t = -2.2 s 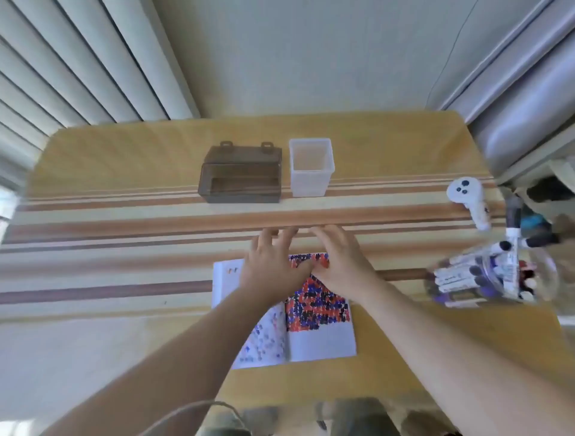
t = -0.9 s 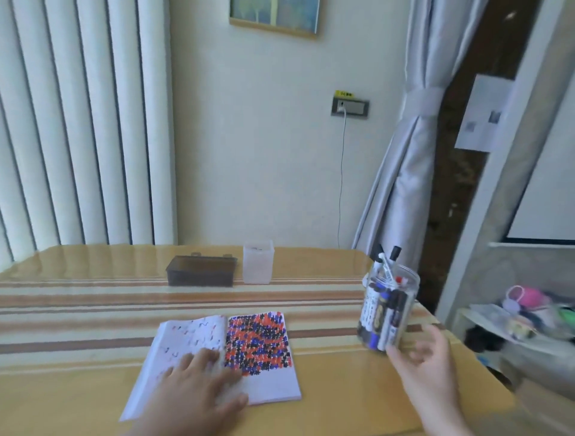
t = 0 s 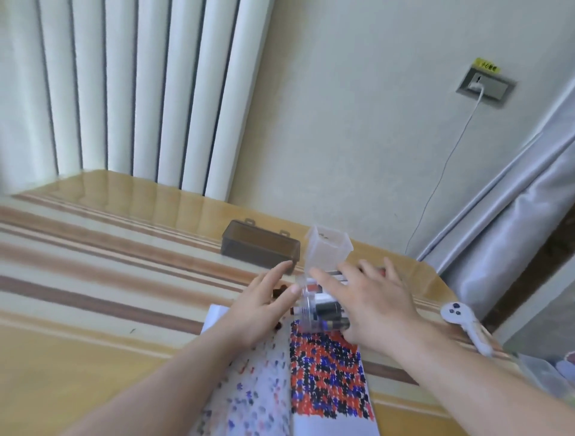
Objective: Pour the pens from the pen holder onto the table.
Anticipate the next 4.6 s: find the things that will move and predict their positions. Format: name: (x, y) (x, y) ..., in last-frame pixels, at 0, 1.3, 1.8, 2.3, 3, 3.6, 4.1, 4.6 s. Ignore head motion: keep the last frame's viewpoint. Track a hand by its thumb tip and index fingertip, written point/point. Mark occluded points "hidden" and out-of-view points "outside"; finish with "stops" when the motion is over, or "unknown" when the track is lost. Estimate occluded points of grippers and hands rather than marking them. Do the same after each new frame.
clear round pen holder jar: (340, 306) (317, 295) (375, 310) (361, 303) (428, 321) (472, 338) (420, 292) (445, 324)
black and gold marker with blue cap: hidden hidden hidden hidden (427, 346) (360, 357) stops
bunch of assorted markers: (323, 306) (307, 292) (319, 303) (299, 300) (310, 319) (305, 310) (298, 309) (300, 312)
left hand: (301, 285)/(293, 257) (289, 284)/(274, 283) (246, 263)/(250, 266) (273, 280)/(273, 257) (273, 292)/(275, 282) (311, 404)/(320, 370) (296, 331)/(295, 292) (309, 384)/(324, 321)
right hand: (339, 327)/(311, 262) (313, 323)/(310, 250) (369, 338)/(364, 264) (350, 328)/(343, 258) (425, 346)/(410, 276) (472, 361)/(448, 295) (417, 319)/(408, 251) (437, 356)/(431, 278)

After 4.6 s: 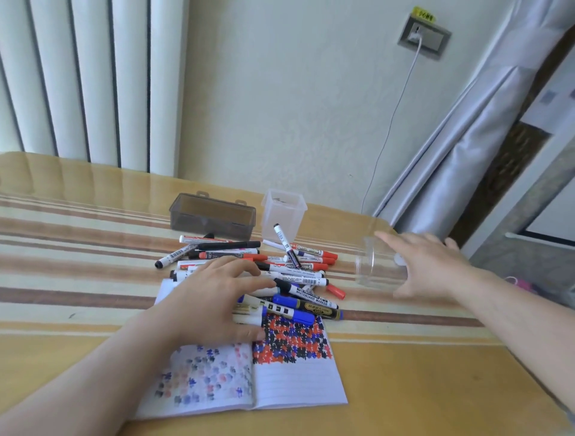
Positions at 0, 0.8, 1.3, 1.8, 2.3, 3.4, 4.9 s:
clear round pen holder jar: (391, 263) (488, 308) (488, 308) (488, 308) (488, 308) (447, 200) (321, 209)
black and gold marker with blue cap: (310, 307) (310, 307) (309, 289) (327, 298) hidden (371, 340) (356, 332)
white and gold marker with blue cap: hidden hidden hidden (310, 281) (350, 291) (327, 270) (308, 274)
white and gold marker with blue cap: (277, 308) (278, 308) (270, 295) (260, 279) (217, 273) stops
bunch of assorted markers: (256, 272) (264, 273) (252, 267) (252, 269) (258, 264) (252, 265) (228, 260)
left hand: (267, 334)/(279, 277) (256, 332)/(263, 271) (256, 328)/(264, 263) (247, 299)/(250, 268) (190, 265)/(183, 246) (395, 298)/(386, 277) (307, 255)/(306, 257)
right hand: (385, 293)/(378, 224) (468, 359)/(505, 347) (287, 307)/(276, 238) (314, 302)/(308, 271) (340, 314)/(351, 269) (422, 208)/(468, 181) (341, 342)/(347, 327)

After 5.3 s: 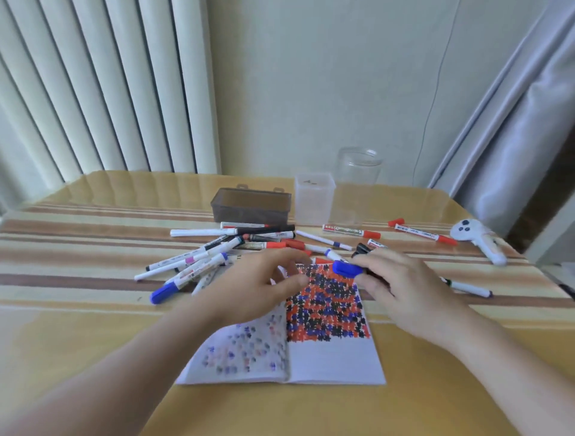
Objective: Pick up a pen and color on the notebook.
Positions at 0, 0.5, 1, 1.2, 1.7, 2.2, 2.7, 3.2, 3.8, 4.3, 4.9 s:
black and gold marker with blue cap: (370, 274) (309, 258) (363, 231) (379, 239) (385, 308) (386, 319) (387, 323) (388, 323) (391, 289) (351, 291) (343, 290)
left hand: (308, 276)/(313, 262) (300, 247)/(294, 254) (293, 258)/(303, 246) (296, 257)/(311, 252) (319, 317)/(321, 301) (326, 321)/(329, 300) (328, 324)/(329, 302) (329, 325)/(329, 305) (312, 287)/(312, 274) (321, 301)/(320, 281) (324, 293)/(322, 282)
right hand: (357, 275)/(346, 262) (298, 262)/(300, 248) (345, 235)/(346, 219) (360, 228)/(365, 243) (344, 313)/(352, 310) (346, 326)/(359, 330) (347, 327)/(358, 333) (344, 330)/(363, 334) (369, 295)/(362, 281) (375, 288)/(345, 285) (356, 284)/(351, 293)

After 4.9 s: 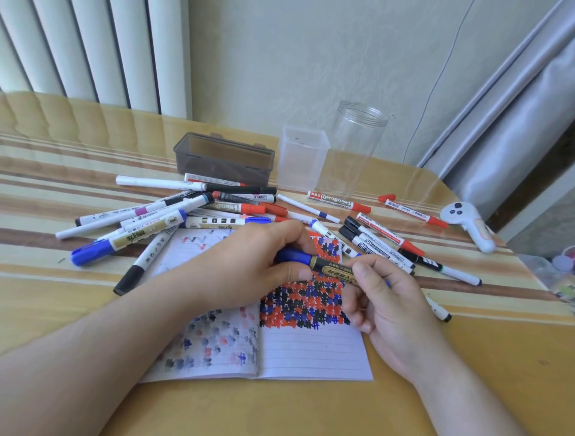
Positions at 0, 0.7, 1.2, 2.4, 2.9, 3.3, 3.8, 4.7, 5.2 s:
black and gold marker with blue cap: (328, 268) (346, 215) (309, 152) stops
white and gold marker with blue cap: (332, 237) (332, 237) (332, 237) (342, 255) (344, 262) (356, 252) (380, 303) (377, 312) (377, 313)
left hand: (311, 271)/(310, 258) (279, 221)/(280, 214) (281, 243)/(279, 247) (315, 264)/(308, 261) (328, 264)/(322, 269) (330, 262)/(330, 264) (298, 313)/(324, 290) (300, 292)/(328, 298) (298, 290)/(327, 298)
right hand: (354, 264)/(343, 273) (366, 222)/(360, 220) (335, 159)/(341, 131) (318, 243)/(326, 247) (321, 253)/(348, 259) (321, 237)/(353, 254) (366, 297)/(360, 295) (344, 315)/(354, 321) (345, 316)/(355, 321)

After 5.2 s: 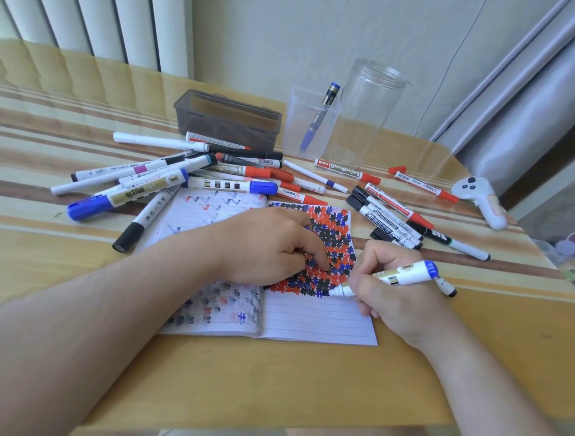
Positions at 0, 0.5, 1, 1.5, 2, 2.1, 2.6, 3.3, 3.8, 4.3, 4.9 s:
white and gold marker with blue cap: (386, 279) (389, 275) (395, 245) (349, 243) (332, 231) (336, 214) (311, 123) stops
white and gold marker with blue cap: (231, 186) (231, 186) (231, 186) (231, 186) (231, 186) (231, 186) (242, 185) (356, 184) (346, 207) (347, 209) (359, 201)
left hand: (304, 255)/(332, 265) (299, 246)/(337, 260) (310, 243)/(322, 229) (323, 240)/(333, 235) (312, 193)/(295, 222) (314, 185)/(313, 194) (261, 173)/(269, 166) (331, 216)/(338, 217) (320, 216)/(318, 207) (327, 216)/(318, 219) (342, 205)/(343, 205)
right hand: (352, 281)/(361, 288) (357, 279)/(365, 285) (391, 244)/(389, 235) (369, 239)/(355, 234) (326, 221)/(323, 226) (333, 206)/(339, 212) (344, 95)/(364, 74) (347, 181)/(349, 181) (324, 198)/(338, 199) (323, 199)/(334, 202) (334, 190)/(349, 194)

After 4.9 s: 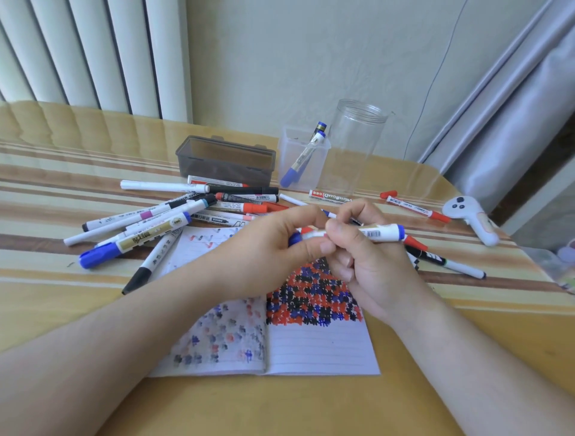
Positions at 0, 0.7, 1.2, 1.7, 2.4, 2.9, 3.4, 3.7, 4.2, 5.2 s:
white and gold marker with blue cap: (350, 234) (400, 320) (392, 316) (397, 317) (395, 317) (382, 290) (369, 285) (360, 284) (355, 301) (303, 139)
left hand: (334, 240)/(335, 239) (306, 282)/(329, 291) (309, 282)/(332, 290) (310, 283)/(330, 290) (296, 270)/(333, 273) (317, 283)/(326, 264) (322, 275)/(331, 267) (326, 273)/(333, 271) (345, 312)/(336, 294) (292, 259)/(284, 257)
right hand: (326, 226)/(340, 229) (361, 324)/(367, 321) (355, 315)/(369, 321) (358, 319)/(373, 322) (360, 321)/(373, 324) (402, 296)/(370, 280) (385, 287)/(371, 280) (371, 290)/(364, 277) (345, 310)/(343, 296) (318, 148)/(339, 120)

